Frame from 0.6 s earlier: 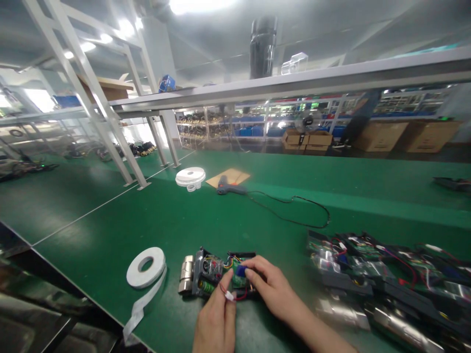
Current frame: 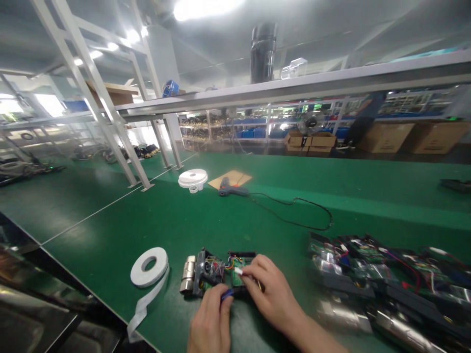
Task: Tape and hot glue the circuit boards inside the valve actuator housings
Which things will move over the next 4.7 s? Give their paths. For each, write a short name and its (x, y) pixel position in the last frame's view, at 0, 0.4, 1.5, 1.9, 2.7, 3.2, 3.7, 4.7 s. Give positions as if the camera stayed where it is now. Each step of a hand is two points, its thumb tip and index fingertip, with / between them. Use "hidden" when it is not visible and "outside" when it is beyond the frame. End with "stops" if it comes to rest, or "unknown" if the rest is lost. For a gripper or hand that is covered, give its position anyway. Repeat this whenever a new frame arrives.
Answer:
white double-sided tape roll with loose strip: (149, 266) (149, 266) (152, 263) (152, 262) (229, 265) (231, 263) (239, 271) (157, 263)
small blue cylindrical capacitor: (227, 293) (230, 307) (245, 276) (252, 274) (259, 276) (256, 277) (264, 265) (261, 264)
white wire connector: (238, 271) (231, 249) stops
left hand: (226, 301)/(228, 290) (228, 310)/(232, 299) (160, 270)/(157, 261) (155, 271)/(154, 265) (239, 280)/(237, 267) (239, 280)/(239, 266) (248, 284)/(243, 269) (253, 302)/(250, 260)
right hand: (244, 274)/(239, 277) (246, 288)/(235, 274) (244, 281)/(238, 279) (249, 279)/(243, 275) (262, 281)/(253, 276) (260, 283)/(252, 277) (263, 267)/(255, 271) (261, 267)/(257, 264)

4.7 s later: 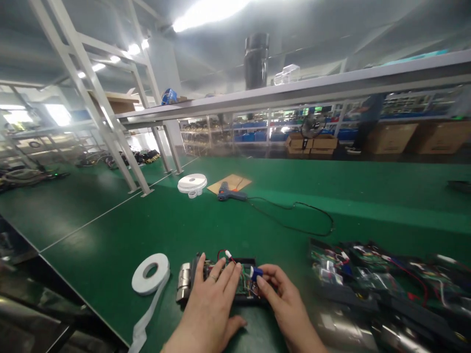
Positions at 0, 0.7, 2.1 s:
small blue cylindrical capacitor: (258, 273) (239, 290) (239, 292)
left hand: (248, 314)/(246, 269) (232, 298)/(241, 266) (234, 297)/(233, 293)
right hand: (257, 276)/(254, 273) (243, 292)/(235, 292) (245, 292)/(246, 298)

